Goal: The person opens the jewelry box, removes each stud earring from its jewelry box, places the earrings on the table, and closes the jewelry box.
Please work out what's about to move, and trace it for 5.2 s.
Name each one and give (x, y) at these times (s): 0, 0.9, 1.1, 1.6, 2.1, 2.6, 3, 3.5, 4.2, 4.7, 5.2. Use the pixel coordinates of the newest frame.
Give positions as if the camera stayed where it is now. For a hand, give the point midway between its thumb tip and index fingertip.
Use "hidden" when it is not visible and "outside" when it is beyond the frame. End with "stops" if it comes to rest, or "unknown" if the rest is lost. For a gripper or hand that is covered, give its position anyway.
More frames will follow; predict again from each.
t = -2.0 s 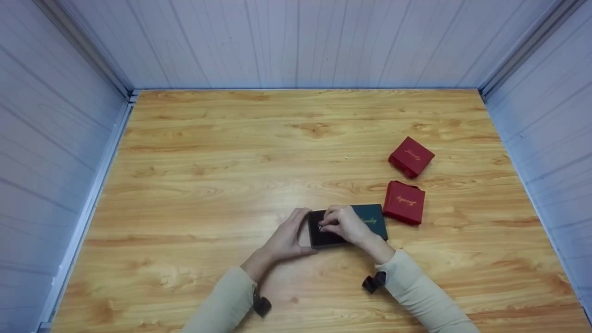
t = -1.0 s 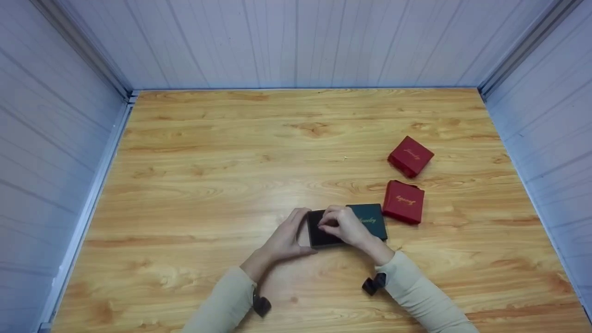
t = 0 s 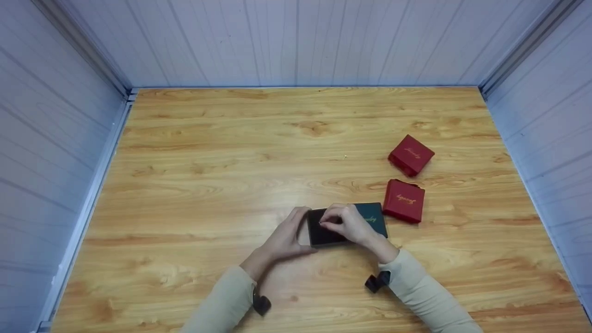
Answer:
small stud earring: (321, 223) (321, 214) (321, 209) (324, 192) (327, 175) (327, 162) (329, 157) (334, 156) stops
right hand: (317, 222) (318, 213) (319, 208) (322, 192) (324, 174) (324, 160) (327, 155) (333, 152) (334, 154) (334, 153) (334, 149)

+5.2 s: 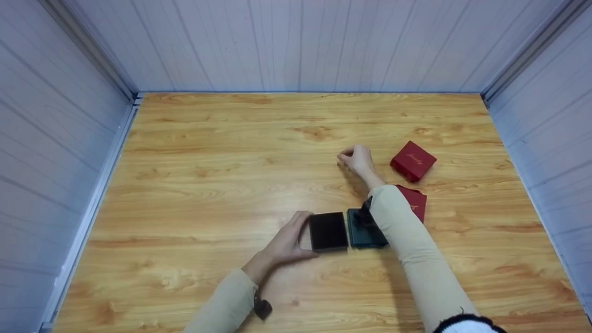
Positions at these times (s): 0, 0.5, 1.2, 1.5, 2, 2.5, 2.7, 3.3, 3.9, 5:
right hand: (336, 154) (336, 152) (337, 164) (338, 175) (345, 189) (349, 207) (350, 212) (352, 224) stops

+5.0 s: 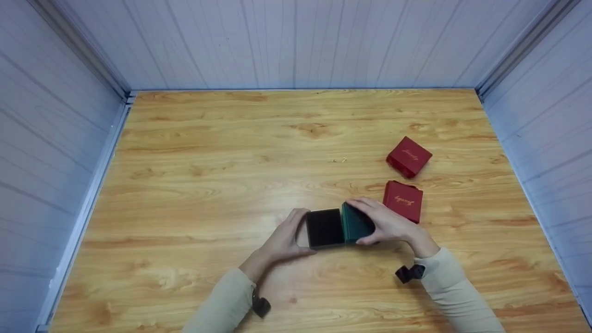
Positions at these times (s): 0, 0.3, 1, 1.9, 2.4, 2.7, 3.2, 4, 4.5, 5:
green jewelry box base with black lining: (325, 228) (325, 229) (323, 229) (313, 231) (311, 233) (311, 236) hidden hidden hidden hidden
green jewelry box lid with gold lettering: (362, 222) (357, 223) (346, 225) (332, 227) (328, 228) stops
right hand: (349, 220) (345, 223) (334, 225) (320, 225) (315, 226) stops

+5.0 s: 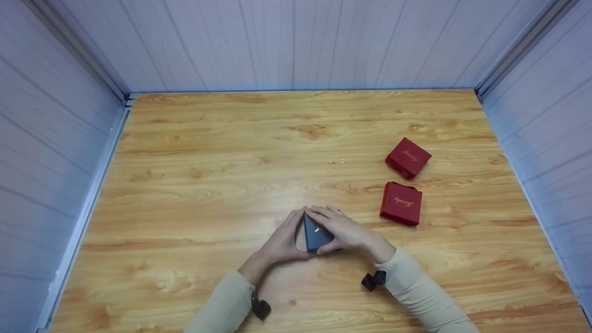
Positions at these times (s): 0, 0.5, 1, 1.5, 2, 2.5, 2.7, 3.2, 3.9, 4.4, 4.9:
green jewelry box base with black lining: hidden hidden (326, 251) (328, 250) (331, 251) (331, 251) (331, 251) (331, 251) (330, 251) (325, 241) (314, 227)
green jewelry box lid with gold lettering: (324, 229) (324, 229) (324, 229) (326, 229) (326, 229) (326, 230) (327, 230) (327, 230) (327, 230) (320, 221) (309, 208)
red jewelry box with gold lettering: (401, 203) (401, 203) (401, 203) (401, 203) (401, 203) (401, 203) (400, 203) (400, 203) (400, 202) (398, 202) (389, 206)
left hand: (308, 229) (310, 227) (317, 230) (324, 231) (328, 230) (327, 230) (327, 229) (326, 230) (327, 229) (319, 222) (307, 209)
right hand: (309, 229) (311, 228) (323, 221) (345, 211) (370, 202) (382, 200) (386, 201) (388, 201) (389, 200) (389, 199) (379, 203)

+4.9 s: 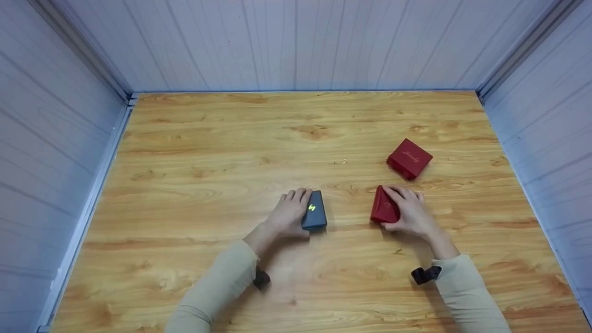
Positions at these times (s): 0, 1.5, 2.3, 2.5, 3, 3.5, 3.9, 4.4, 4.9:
green jewelry box base with black lining: (314, 228) (286, 179) (275, 167) (274, 164) (275, 163) (274, 164) (270, 167) stops
green jewelry box lid with gold lettering: (310, 208) (278, 164) (264, 154) stops
red jewelry box with gold lettering: (390, 206) (346, 216) (329, 224) stops
left hand: (308, 209) (277, 165) (263, 153) (261, 152) (261, 152) (261, 152) (262, 152) (270, 151) (277, 161)
right hand: (380, 204) (335, 214) (316, 223) stops

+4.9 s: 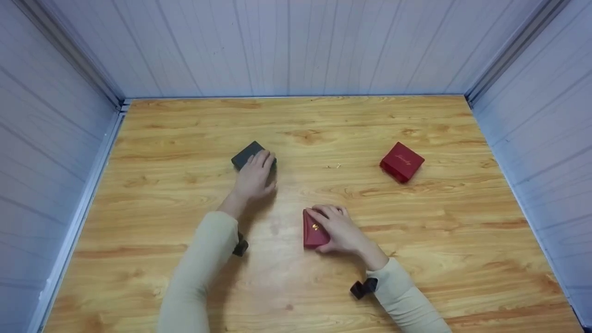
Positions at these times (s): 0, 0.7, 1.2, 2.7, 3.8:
left hand: (272, 165) (286, 193) (292, 216) (305, 224) (303, 224)

